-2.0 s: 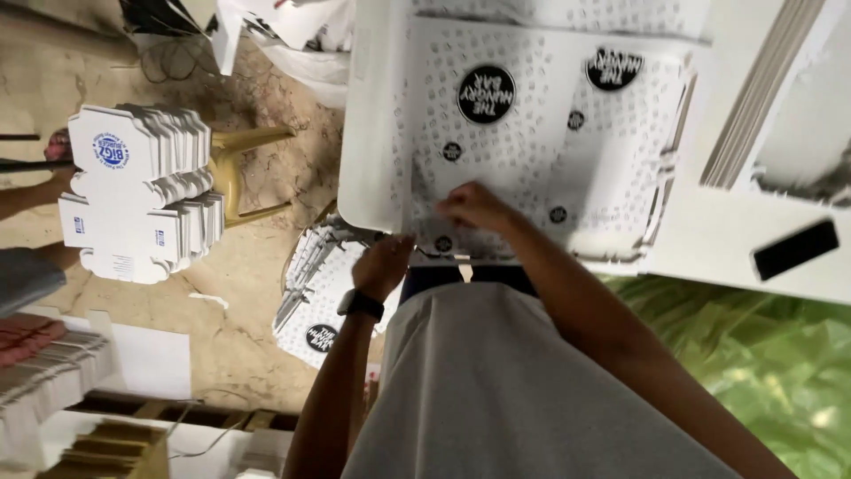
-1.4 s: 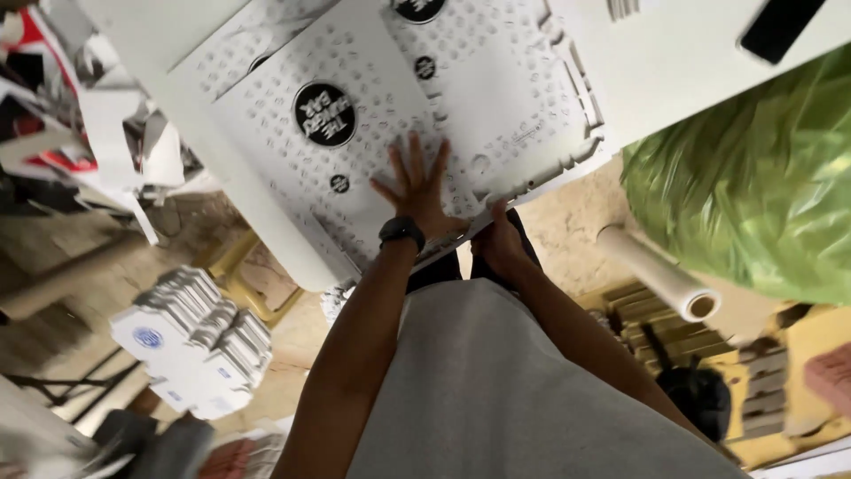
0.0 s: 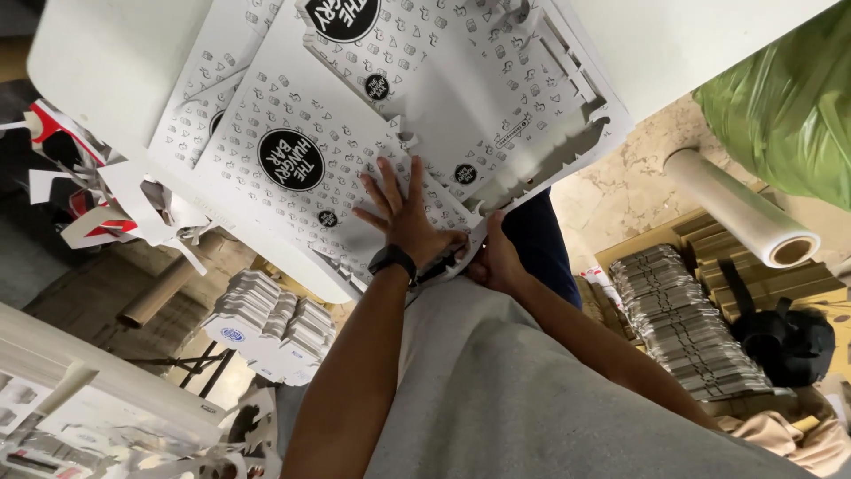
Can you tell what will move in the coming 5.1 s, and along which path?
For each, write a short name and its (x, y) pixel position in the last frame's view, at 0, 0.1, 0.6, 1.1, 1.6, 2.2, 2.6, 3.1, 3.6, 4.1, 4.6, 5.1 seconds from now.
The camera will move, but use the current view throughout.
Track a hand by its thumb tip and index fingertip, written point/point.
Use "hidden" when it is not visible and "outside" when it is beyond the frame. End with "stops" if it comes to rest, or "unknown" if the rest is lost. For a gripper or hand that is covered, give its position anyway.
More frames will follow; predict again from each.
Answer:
white die-cut cardboard frame bundle: (403, 137) (403, 139) (404, 140) (408, 136) (406, 140) (397, 130) (404, 138) (397, 164) (378, 160) (371, 147) (369, 177) (371, 169)
stack of Hungry Bar printed box blanks: (332, 193) (331, 194) (332, 194) (335, 193) (335, 195) (351, 178) (362, 175) (369, 199) (359, 202) (351, 198) (349, 218) (350, 208)
left hand: (470, 233)/(414, 155) (468, 235)/(413, 155) (468, 244)/(413, 160) (465, 241)/(414, 161) (462, 234)/(414, 162) (455, 244)/(411, 160) (316, 202)/(279, 201) (282, 204)/(290, 219) (270, 206)/(294, 216) (263, 203)/(280, 234) (262, 239)/(278, 244) (250, 231)/(306, 237)
right hand: (497, 209)/(464, 236) (495, 212)/(467, 240) (469, 211)/(479, 254) (467, 214)/(474, 239) (449, 223)/(467, 238) (472, 238)/(491, 246) (499, 241)/(516, 255) (289, 212)/(318, 215) (300, 204)/(307, 218) (274, 204)/(303, 213) (256, 210)/(302, 140) (329, 256)/(362, 248)

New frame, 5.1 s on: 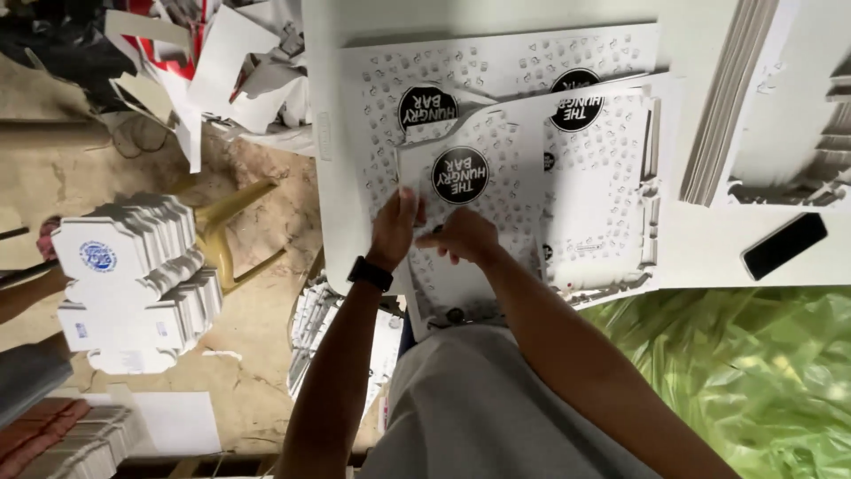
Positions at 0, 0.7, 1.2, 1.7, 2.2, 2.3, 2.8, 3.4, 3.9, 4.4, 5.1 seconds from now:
white die-cut cardboard frame bundle: (540, 206) (529, 188) (542, 196) (542, 203) (563, 201) (559, 193) (552, 196) (599, 207) (599, 237) (575, 219) (551, 196)
left hand: (403, 178)/(423, 216) (404, 191)/(411, 234) (472, 188)/(426, 180) (428, 191)/(397, 170) (534, 243)/(498, 177) (535, 241)/(506, 168) (536, 241)/(507, 170) (530, 242)/(513, 170) (442, 267)/(460, 216) (435, 250)/(397, 203) (411, 211)/(407, 199)
right hand: (415, 243)/(441, 255) (414, 234)/(438, 245) (433, 229)/(448, 215) (523, 155)/(536, 150) (525, 189)/(536, 196) (532, 190)/(523, 174) (567, 151)/(544, 203) (645, 161)/(579, 200) (671, 187)/(596, 221) (623, 116)/(566, 156) (520, 208)/(519, 191)

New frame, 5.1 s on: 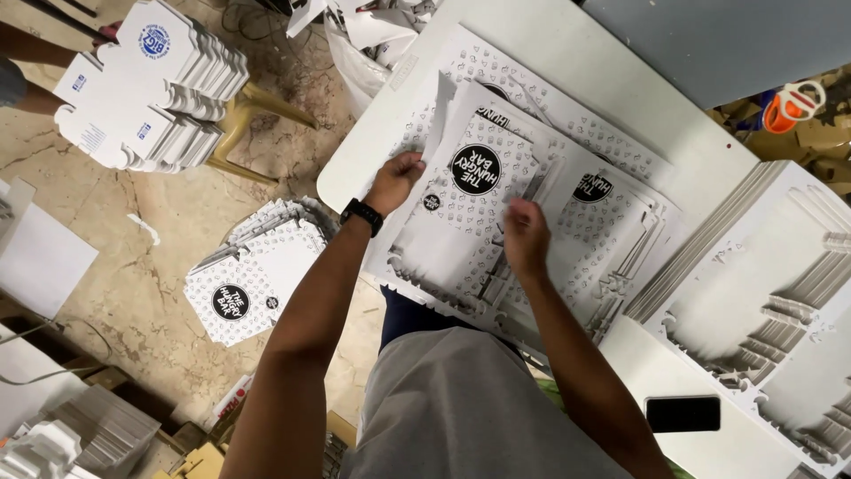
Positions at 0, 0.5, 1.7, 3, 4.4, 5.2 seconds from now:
white die-cut cardboard frame bundle: (529, 229) (521, 225) (513, 205) (523, 150) (519, 222) (510, 222)
left hand: (421, 163)/(424, 158) (412, 160)/(419, 155) (417, 159)/(423, 150) (418, 166)/(406, 127) (405, 187)/(425, 159) (397, 179)/(419, 157)
right hand: (504, 209)/(511, 201) (457, 178)/(465, 176) (449, 178)/(455, 175) (456, 55)/(467, 6) (609, 257)/(622, 240) (604, 289)/(613, 260)

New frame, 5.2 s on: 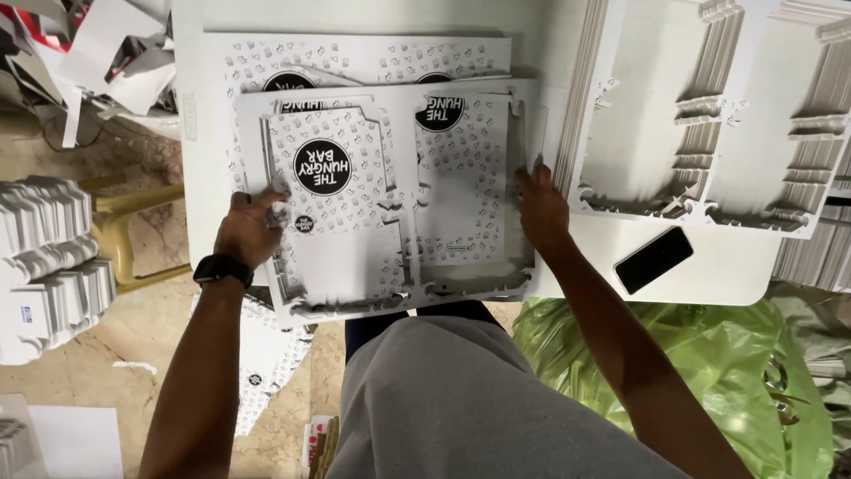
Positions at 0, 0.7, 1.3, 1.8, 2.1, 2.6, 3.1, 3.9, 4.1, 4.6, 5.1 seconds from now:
white die-cut cardboard frame bundle: (406, 202) (407, 203) (402, 209) (418, 233) (434, 264) (493, 410) (710, 345) (776, 109) (732, 104) (717, 105) (755, 97)
left hand: (278, 233)/(283, 200) (275, 229)/(277, 192) (275, 244)/(290, 203) (264, 305)/(286, 249) (249, 334)/(274, 289) outside (466, 443)/(492, 410) (615, 115)/(631, 82) (598, 116)/(609, 75) (561, 115)/(576, 84) (638, 145)/(632, 90)
right hand: (529, 204)/(521, 174) (529, 210)/(526, 184) (527, 213)/(523, 186) (570, 229)/(559, 193) (602, 255)/(593, 218) (690, 345)/(702, 333) outside outside (843, 138)/(839, 105) (842, 135)/(837, 103) outside

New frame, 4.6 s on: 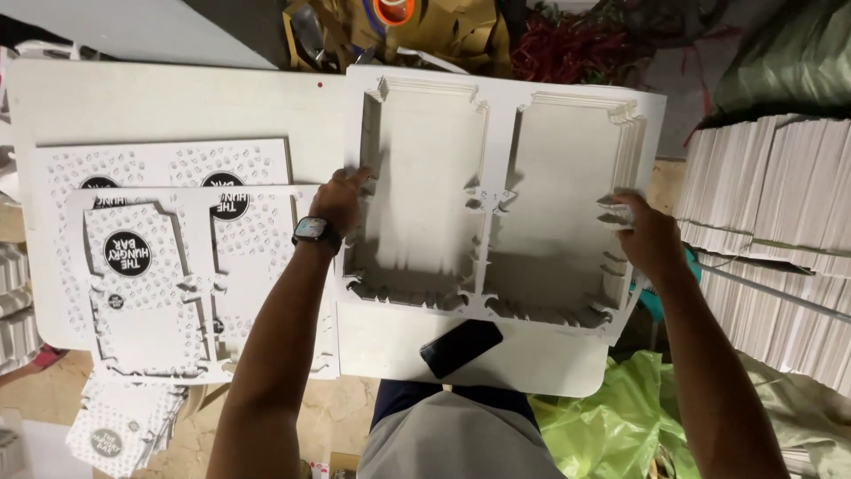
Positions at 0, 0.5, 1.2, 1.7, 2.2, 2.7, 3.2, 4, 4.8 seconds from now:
white die-cut cardboard frame bundle: (491, 197) (491, 199) (487, 197) (523, 219) (520, 221) (507, 208) (510, 212) (500, 204) (494, 203)
left hand: (351, 202)/(369, 172) (357, 248)/(327, 203) (581, 335)/(593, 312) (580, 321)/(576, 312) (549, 319)/(552, 310) (560, 329)/(561, 317) (559, 331)/(559, 317) (575, 343)/(573, 327) (479, 267)/(475, 243)
right hand: (616, 233)/(610, 199) (669, 270)/(673, 252) (631, 301)/(635, 291) (646, 312)/(656, 298) (647, 310)/(652, 297) (671, 243)/(641, 243) (691, 223)/(704, 209) (646, 219)/(648, 207) (624, 247)/(635, 189)

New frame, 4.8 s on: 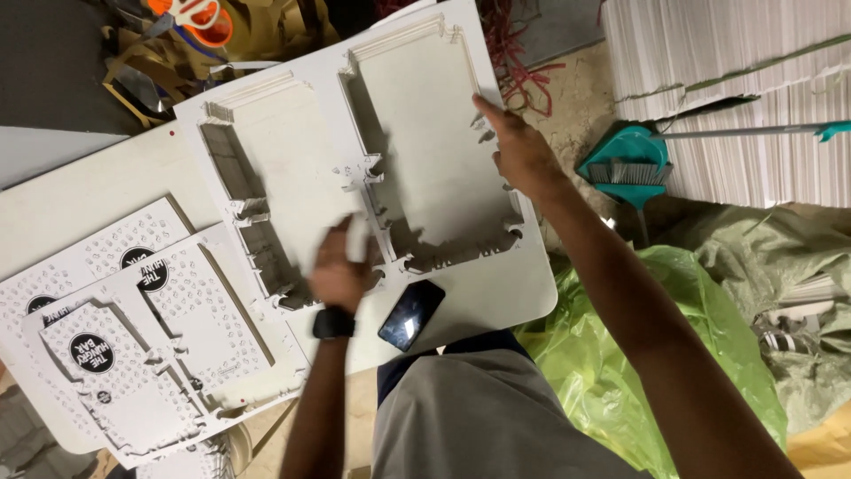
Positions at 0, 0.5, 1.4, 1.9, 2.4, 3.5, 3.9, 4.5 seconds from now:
thin white die-cut cardboard frame bundle: (162, 350) (162, 350) (162, 350) (162, 350) (162, 359) (181, 344) (170, 348) (113, 342)
left hand: (372, 235)/(354, 215) (268, 235)/(247, 185) (241, 224)/(219, 171) (272, 272)/(221, 255) (180, 439)/(174, 431) (63, 412)/(64, 386) (36, 419)/(31, 392) outside
right hand: (501, 156)/(477, 96) (501, 144)/(483, 111) (494, 141)/(480, 109) (481, 168)/(500, 94) (383, 270)/(376, 267) (272, 332)/(249, 310) (265, 331)/(248, 316) (211, 331)/(176, 303)

